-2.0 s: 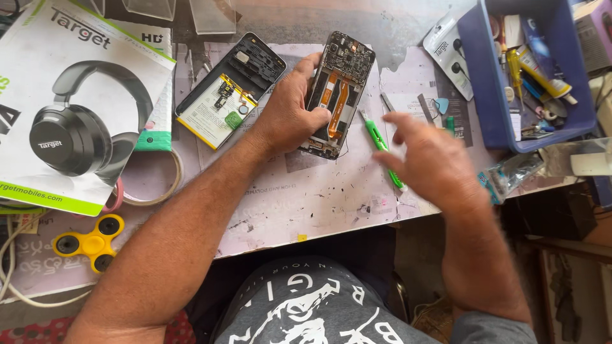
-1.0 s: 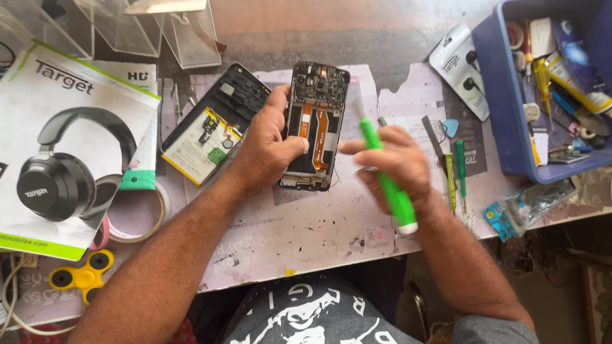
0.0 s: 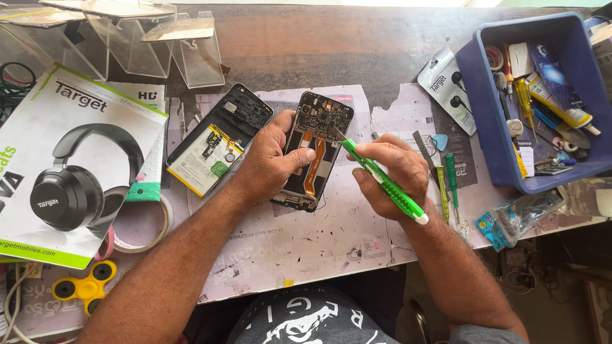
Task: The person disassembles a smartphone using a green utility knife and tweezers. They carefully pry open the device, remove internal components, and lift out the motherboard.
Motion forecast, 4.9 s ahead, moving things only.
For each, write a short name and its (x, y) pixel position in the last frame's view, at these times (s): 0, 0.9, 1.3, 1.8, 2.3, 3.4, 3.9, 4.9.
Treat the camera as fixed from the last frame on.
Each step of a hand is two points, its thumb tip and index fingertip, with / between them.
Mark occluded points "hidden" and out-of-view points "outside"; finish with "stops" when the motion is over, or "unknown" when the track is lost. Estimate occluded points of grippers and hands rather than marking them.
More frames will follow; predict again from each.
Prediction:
opened smartphone frame with orange flex cables: (313, 152) (309, 160) (311, 159) (313, 158) (313, 158) (311, 162) stops
green utility knife: (382, 178) (376, 189) (383, 191) (407, 176) (400, 173) (400, 173) (403, 173) (407, 172)
phone motherboard: (323, 116) (321, 127) (323, 128) (321, 126) (315, 122) (314, 125) (313, 126) (314, 130)
left hand: (313, 152)/(312, 131) (304, 134)/(313, 138) (304, 150)/(313, 137) (308, 149)/(313, 133) (313, 138)/(308, 116) (304, 150)/(296, 102) (302, 152)/(297, 104) (301, 156)/(299, 107)
right hand: (355, 169)/(358, 152) (347, 175)/(346, 169) (353, 179)/(351, 170) (378, 154)/(384, 145) (367, 154)/(378, 145) (363, 154)/(377, 145) (367, 154)/(380, 146) (372, 151)/(386, 145)

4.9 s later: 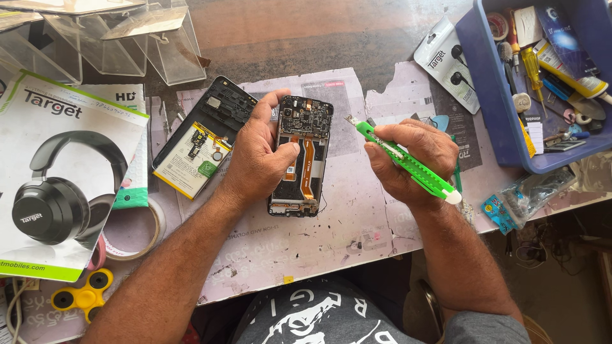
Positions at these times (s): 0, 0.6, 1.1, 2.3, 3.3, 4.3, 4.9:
opened smartphone frame with orange flex cables: (301, 156) (309, 166) (309, 175) stops
green utility knife: (405, 161) (386, 137) (387, 137) (388, 127) stops
phone motherboard: (305, 118) (309, 128) (315, 139) stops
left hand: (292, 146)/(287, 94) (299, 159)/(289, 106) (299, 167)/(302, 111) stops
right hand: (367, 139)/(382, 131) (347, 145)/(354, 118) (348, 155)/(357, 120) (348, 145)/(355, 112) (347, 149)/(353, 114) stops

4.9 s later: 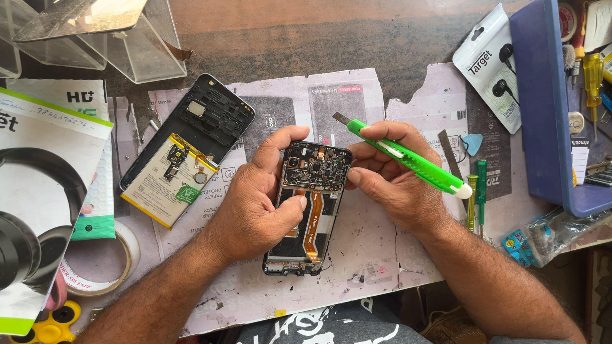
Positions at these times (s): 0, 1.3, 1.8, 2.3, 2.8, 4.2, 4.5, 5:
opened smartphone frame with orange flex cables: (308, 207) (309, 210) (307, 208) (308, 209) (306, 224) (321, 213) stops
green utility knife: (405, 157) (402, 156) (402, 157) (409, 157) (402, 151) (491, 208) (473, 203) (453, 222)
phone motherboard: (317, 167) (319, 172) (317, 168) (321, 168) (319, 175) (335, 174) stops
left hand: (297, 200)/(305, 131) (299, 204)/(308, 132) (296, 199)/(307, 131) (297, 205)/(307, 136) (299, 206)/(314, 133) (308, 205)/(327, 135) stops
right hand: (355, 173)/(365, 133) (358, 170)/(363, 134) (359, 172)/(363, 133) (364, 176)/(370, 138) (360, 167)/(363, 127) (426, 184)/(428, 173) (414, 188)/(413, 176) (401, 189)/(395, 189)

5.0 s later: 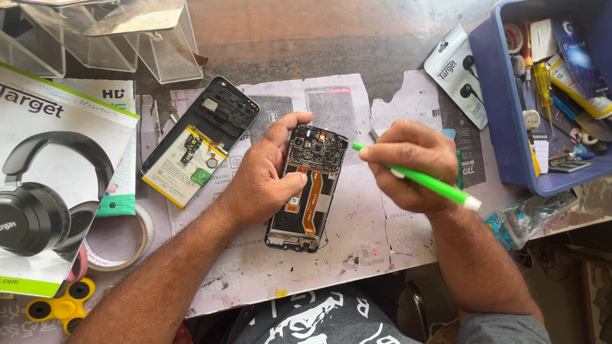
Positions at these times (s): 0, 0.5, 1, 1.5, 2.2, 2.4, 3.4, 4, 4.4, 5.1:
green utility knife: (414, 176) (420, 149) (426, 129) (423, 114) (418, 112) (418, 112) (423, 142) (377, 155) (385, 146) (392, 138)
left hand: (296, 179)/(308, 117) (298, 178)/(307, 116) (297, 178)/(308, 116) (297, 178)/(310, 117) (295, 178)/(307, 111) (296, 177)/(308, 114) (297, 180)/(310, 124) (295, 180)/(311, 123) (297, 180)/(303, 104) (297, 179)/(310, 108)
right hand: (372, 156)/(366, 151) (372, 147)/(371, 137) (379, 143)/(380, 124) (390, 127)/(385, 114) (393, 125)/(385, 114) (392, 126)/(385, 114) (379, 130)/(385, 107) (342, 155)/(355, 126) (345, 152)/(359, 117) (350, 146)/(364, 111)

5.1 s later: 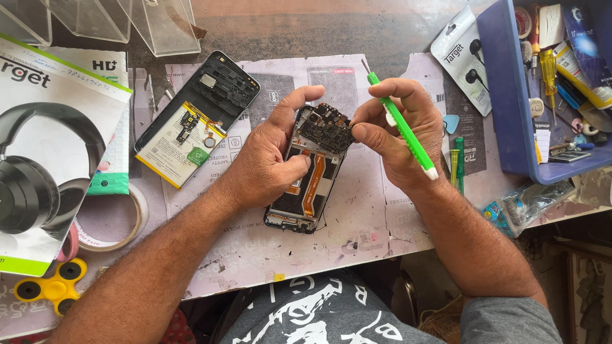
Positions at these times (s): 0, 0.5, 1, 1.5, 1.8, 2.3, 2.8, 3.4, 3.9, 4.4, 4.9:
green utility knife: (401, 122) (397, 123) (438, 137) (391, 220) (401, 207) (395, 209) (387, 202) (399, 188) (401, 185) (400, 186) (407, 179)
left hand: (300, 163)/(316, 88) (320, 149)/(322, 106) (314, 134)/(313, 136) (314, 137)/(318, 136) (313, 137)/(318, 137) (309, 129)/(315, 133) (308, 127)/(316, 130) stops
right hand: (356, 130)/(373, 94) (352, 132)/(371, 94) (415, 130)/(408, 99) (365, 199)/(373, 195) (373, 182)/(388, 181) (370, 189)/(379, 189) (363, 185)/(372, 182) (376, 184)/(386, 169) (377, 181)/(386, 166) (373, 182)/(382, 168) (383, 178)/(392, 159)

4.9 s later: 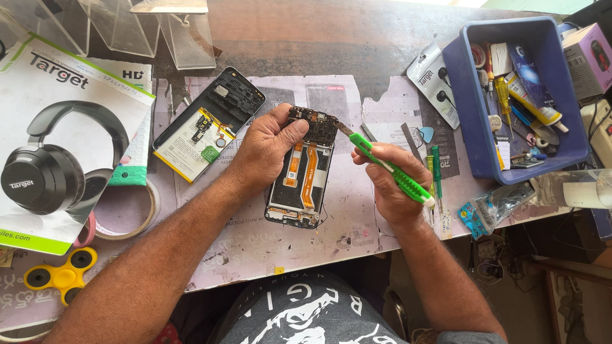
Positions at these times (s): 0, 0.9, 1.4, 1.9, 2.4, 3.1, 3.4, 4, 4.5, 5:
opened smartphone frame with orange flex cables: (301, 168) (304, 168) (300, 173) (303, 171) (305, 176) (306, 186) (304, 183) (320, 186) (322, 197) (322, 197)
green utility knife: (388, 167) (380, 132) (371, 129) (409, 105) (361, 113) (341, 113) (353, 109) (350, 122) hidden hidden
phone motherboard: (312, 126) (317, 129) (318, 128) (361, 88) (319, 104) (308, 102) (302, 103) (302, 103) (307, 106) (309, 105)
left hand: (304, 122)/(310, 129) (311, 129)/(317, 133) (317, 138)/(318, 137) (318, 140)/(317, 140) (326, 167)/(326, 155) (320, 172)/(326, 135) (318, 172)/(310, 115) (310, 176)/(308, 124) (309, 175)/(311, 128) (292, 141)/(291, 109)
right hand: (369, 168)/(375, 150) (348, 128)/(358, 114) (336, 130)/(345, 119) (373, 97)/(391, 87) (331, 113)/(341, 101) (324, 119)/(326, 104) (339, 105)/(336, 102) (359, 92)/(355, 88) (322, 122)/(328, 107) (315, 130)/(319, 84)

